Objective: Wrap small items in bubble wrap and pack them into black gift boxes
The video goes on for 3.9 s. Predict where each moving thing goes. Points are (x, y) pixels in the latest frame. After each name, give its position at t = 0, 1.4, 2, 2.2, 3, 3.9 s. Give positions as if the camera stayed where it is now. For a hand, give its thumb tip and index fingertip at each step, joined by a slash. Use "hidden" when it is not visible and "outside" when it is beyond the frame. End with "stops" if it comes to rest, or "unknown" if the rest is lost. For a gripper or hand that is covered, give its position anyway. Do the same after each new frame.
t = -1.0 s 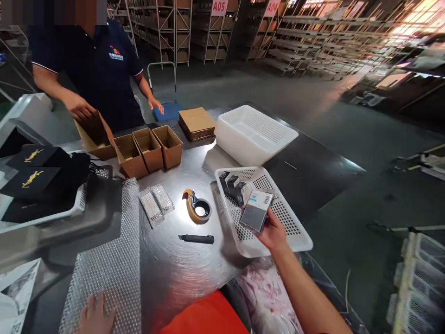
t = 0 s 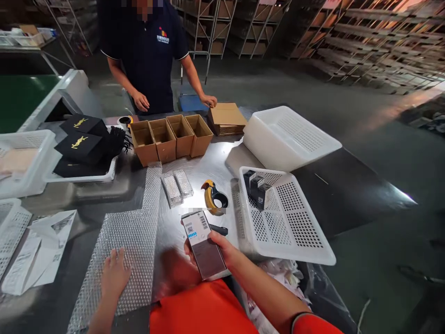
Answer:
small flat gray box with label: (204, 244) (119, 224) (115, 228) (114, 227) (114, 229) (121, 227)
black utility knife: (217, 229) (217, 229) (217, 229) (217, 229) (217, 229) (199, 216)
right hand: (211, 233)/(184, 235) (121, 232)/(114, 221) (119, 233)/(111, 223) (119, 233)/(110, 223) (117, 235)/(109, 225) (191, 219)/(191, 212)

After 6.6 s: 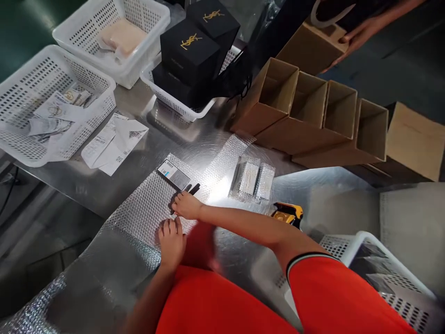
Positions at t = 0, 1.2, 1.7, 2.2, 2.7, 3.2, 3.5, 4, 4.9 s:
black utility knife: (186, 197) (228, 178) (224, 160) (220, 157) (237, 158) (260, 235) (255, 232) stops
left hand: (181, 232)/(177, 218) (188, 227)/(186, 214) (188, 225)/(187, 211) (188, 224)/(188, 209) (188, 224)/(188, 209) (173, 200)/(167, 190) (171, 182)/(156, 168) (163, 189)/(160, 177) (165, 196)/(161, 185)
right hand: (174, 212)/(178, 206) (210, 185)/(214, 181) (208, 173)/(210, 168) (206, 172)/(208, 168) (216, 171)/(219, 167) (221, 217)/(222, 204) (195, 201)/(196, 187) (176, 179)/(172, 164) (173, 177)/(171, 167)

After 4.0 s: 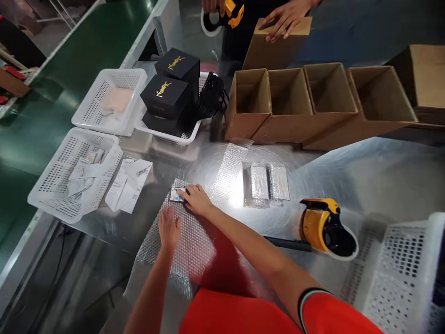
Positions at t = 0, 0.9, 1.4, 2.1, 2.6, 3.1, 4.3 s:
small flat gray box with label: (181, 195) (180, 194) (182, 193) (180, 194) (174, 197) (186, 203) (173, 208)
bubble wrap sheet: (179, 239) (179, 239) (179, 239) (179, 234) (178, 239) (187, 246) (172, 252)
left hand: (177, 216)/(172, 204) (181, 222)/(175, 211) (183, 217)/(182, 204) (184, 219)/(187, 201) (175, 198)/(164, 191) (176, 199)/(174, 190) (172, 209)/(166, 207)
right hand: (186, 204)/(179, 190) (183, 202)/(179, 193) (191, 187)/(191, 180) (188, 196)/(186, 193) (180, 208)/(177, 203) (206, 197)/(211, 200) (180, 217)/(178, 206)

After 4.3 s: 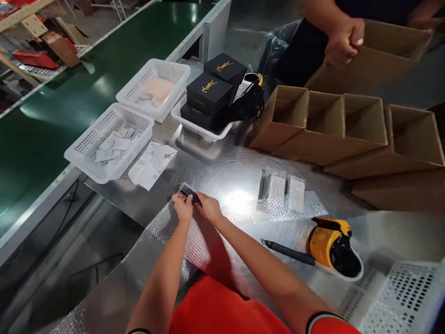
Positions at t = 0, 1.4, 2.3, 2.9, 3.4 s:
small flat gray box with label: (189, 195) (182, 202) (185, 200) (189, 204) (185, 199)
bubble wrap sheet: (177, 237) (167, 238) (165, 236) (181, 238) (175, 235)
left hand: (189, 195)/(182, 193) (185, 204)/(187, 208) (189, 247)/(188, 230) (188, 243)/(188, 229) (183, 210)/(184, 211)
right hand: (196, 204)/(195, 195) (187, 211)/(186, 206) (188, 211)/(184, 202) (203, 214)/(200, 208) (187, 211)/(187, 201)

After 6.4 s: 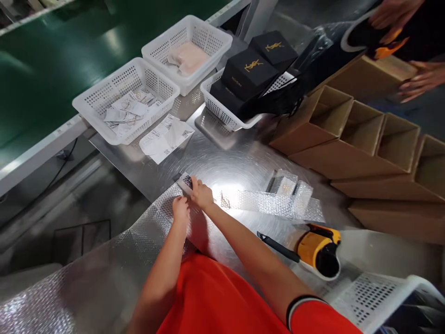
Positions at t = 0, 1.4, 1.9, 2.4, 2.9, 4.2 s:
bubble wrap sheet: (167, 219) (171, 212) (170, 216) (170, 216) (170, 216) (182, 210)
black utility knife: (279, 248) (279, 248) (268, 241) (176, 202) (173, 199) (275, 263)
left hand: (189, 197)/(185, 197) (182, 218)/(183, 211) (177, 213)/(176, 200) (169, 213)/(168, 197) (169, 213)/(169, 196) (172, 217)/(172, 203)
right hand: (192, 194)/(191, 179) (219, 214)/(219, 199) (271, 250)/(268, 242) (180, 207)/(181, 205) (178, 203)/(178, 200) (187, 197)/(186, 176)

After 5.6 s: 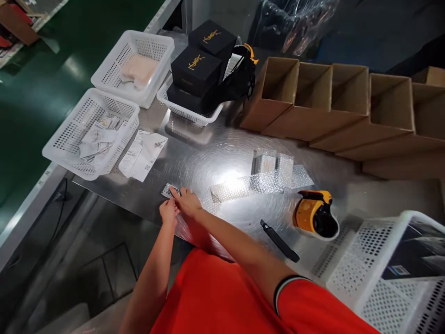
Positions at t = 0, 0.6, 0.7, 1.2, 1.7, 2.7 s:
small flat gray box with label: (172, 192) (171, 192) (172, 191) (180, 198) (190, 208) (169, 170)
bubble wrap sheet: (189, 223) (184, 223) (184, 223) (195, 226) (189, 223) (178, 185)
left hand: (175, 195)/(175, 201) (173, 192)/(174, 196) (173, 194)/(174, 196) (185, 201)/(186, 198) (199, 212)/(200, 203) (163, 157)/(168, 135)
right hand: (179, 200)/(170, 188) (181, 204)/(174, 186) (183, 200)/(175, 185) (182, 212)/(178, 188) (200, 240)/(206, 187) (215, 252)/(200, 259)

